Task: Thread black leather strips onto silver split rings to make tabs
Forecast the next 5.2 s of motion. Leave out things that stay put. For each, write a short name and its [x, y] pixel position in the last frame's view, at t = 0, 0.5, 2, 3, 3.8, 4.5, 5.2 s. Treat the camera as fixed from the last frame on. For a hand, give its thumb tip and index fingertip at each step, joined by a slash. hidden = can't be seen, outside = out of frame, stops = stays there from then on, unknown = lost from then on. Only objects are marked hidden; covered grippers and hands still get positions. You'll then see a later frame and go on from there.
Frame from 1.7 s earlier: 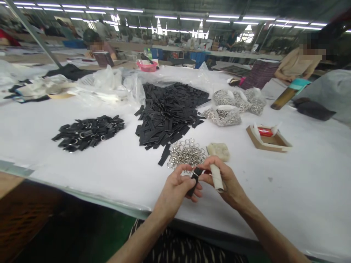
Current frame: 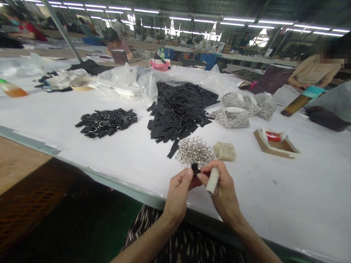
white-handled awl: [213, 180] [211, 176] [210, 176] [210, 172] [255, 145] [249, 146] [253, 146]
black leather strip: [195, 169] [194, 170] [194, 172] [195, 168] [199, 160] [208, 155] [207, 156]
silver metal ring: [196, 173] [196, 174] [198, 176] [198, 172] [203, 161] [212, 158] [211, 159]
left hand: [196, 172]/[202, 173] [196, 174]/[202, 173] [198, 176]/[202, 174] [200, 170]/[200, 172] [203, 159]/[200, 161] [212, 155]/[212, 158] [210, 157]/[211, 159]
right hand: [202, 175]/[205, 173] [199, 174]/[205, 170] [200, 174]/[204, 171] [202, 169]/[204, 167] [246, 139]/[237, 142] [235, 144]/[236, 150] [237, 142]/[238, 149]

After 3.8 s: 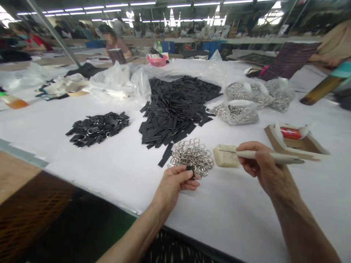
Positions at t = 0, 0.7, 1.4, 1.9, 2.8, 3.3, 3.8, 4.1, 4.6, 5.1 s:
white-handled awl: [262, 156] [255, 153] [261, 154] [250, 159] [244, 161] [260, 158] [254, 161] [249, 162] stops
black leather strip: [190, 172] [203, 166] [201, 167] [203, 167] [204, 171] [200, 170] [198, 170] [182, 174] hidden hidden
silver metal ring: [195, 175] [207, 168] [206, 170] [208, 169] [208, 174] [205, 172] [204, 173] [187, 177] hidden hidden
black leather strip: [165, 158] [165, 158] [165, 158] [165, 158] [165, 158] [165, 158] [165, 158] [165, 158] [165, 158] [166, 150]
left hand: [195, 172]/[192, 173] [207, 166]/[207, 168] [205, 168]/[207, 170] [206, 169]/[209, 170] [207, 172]/[210, 175] [203, 170]/[205, 174] [201, 167]/[202, 173] [184, 171]/[187, 177] [107, 138]/[101, 133] [162, 156]/[165, 152]
right hand: [250, 147]/[238, 149] [237, 150]/[238, 157] [238, 149]/[240, 157] [228, 154]/[231, 162] [224, 158]/[227, 165] [238, 152]/[237, 158] [234, 154]/[234, 156] [231, 157]/[234, 154] unknown

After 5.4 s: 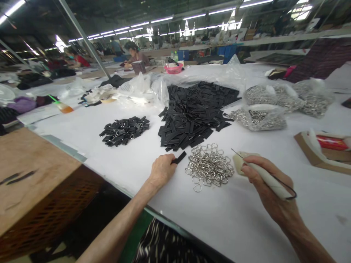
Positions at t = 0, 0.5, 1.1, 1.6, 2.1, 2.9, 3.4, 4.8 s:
white-handled awl: [268, 180] [229, 190] [219, 187] [234, 185] [239, 186] [225, 188] [215, 181] [222, 178]
black leather strip: [179, 158] [173, 175] [194, 191] [205, 194] [211, 195] [190, 197] [197, 193] [201, 199]
silver metal ring: hidden hidden [210, 181] [218, 184] [222, 188] [203, 191] [206, 182] [209, 186]
left hand: [172, 165]/[176, 166] [178, 172]/[177, 162] [198, 188]/[197, 182] [208, 193]/[208, 192] [211, 203]/[214, 191] [189, 200]/[194, 196] [196, 195]/[202, 193] [201, 203]/[204, 199]
right hand: [245, 168]/[245, 163] [220, 183]/[215, 179] [215, 185]/[210, 186] [221, 181]/[219, 178] [223, 185]/[222, 177] [210, 191]/[209, 180] [211, 180]/[203, 176] [209, 182]/[209, 175]

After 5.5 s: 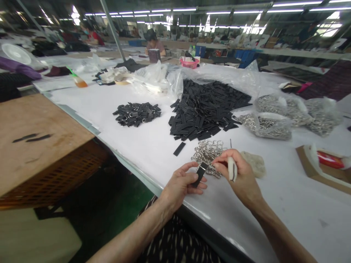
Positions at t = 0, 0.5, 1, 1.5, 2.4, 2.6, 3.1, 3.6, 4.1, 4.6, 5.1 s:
white-handled awl: [232, 167] [206, 185] [208, 190] [215, 186] [220, 177] [219, 175] [216, 175] [220, 172] [223, 172] [222, 171] [219, 173]
black leather strip: [199, 175] [196, 168] [194, 171] [195, 167] [196, 166] [197, 167] [198, 169] [199, 169] [204, 172] [202, 170] [200, 171]
silver metal ring: [203, 167] [196, 165] [195, 170] [195, 173] [199, 171] [199, 170] [202, 169] [203, 171] [207, 172] [205, 173] [203, 174]
left hand: [201, 176]/[198, 166] [195, 174]/[193, 163] [192, 168]/[194, 168] [197, 170]/[194, 165] [196, 169]/[200, 165] [203, 174]/[204, 166] [202, 174]/[203, 171] [203, 172]/[205, 171] [207, 178]/[209, 186] [209, 175]/[212, 175] [205, 176]/[208, 176]
right hand: [217, 165]/[219, 162] [201, 180]/[194, 184] [203, 183]/[194, 186] [203, 177]/[199, 174] [206, 171]/[209, 168] [206, 172]/[208, 170] [207, 176]/[209, 171] [207, 174]/[209, 167] [211, 172]/[213, 165] [210, 172]/[213, 166] [208, 174]/[210, 168]

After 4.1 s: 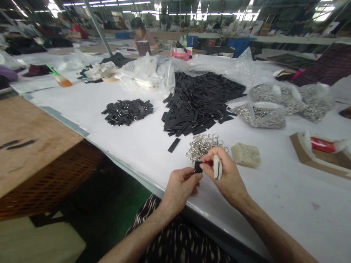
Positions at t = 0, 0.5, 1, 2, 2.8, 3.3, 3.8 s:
white-handled awl: [218, 167] [216, 166] [214, 168] [214, 167] [212, 168] [212, 168] [242, 156]
left hand: [202, 174]/[204, 182] [204, 171]/[207, 170] [200, 171]/[203, 171] [199, 170]/[203, 172] [200, 170]/[202, 174] [199, 171]/[202, 173] [197, 168]/[199, 174]
right hand: [205, 167]/[208, 160] [205, 167]/[207, 161] [203, 169]/[204, 164] [203, 168]/[206, 165] [204, 169]/[205, 165] [203, 169]/[205, 165] [223, 151]/[221, 151]

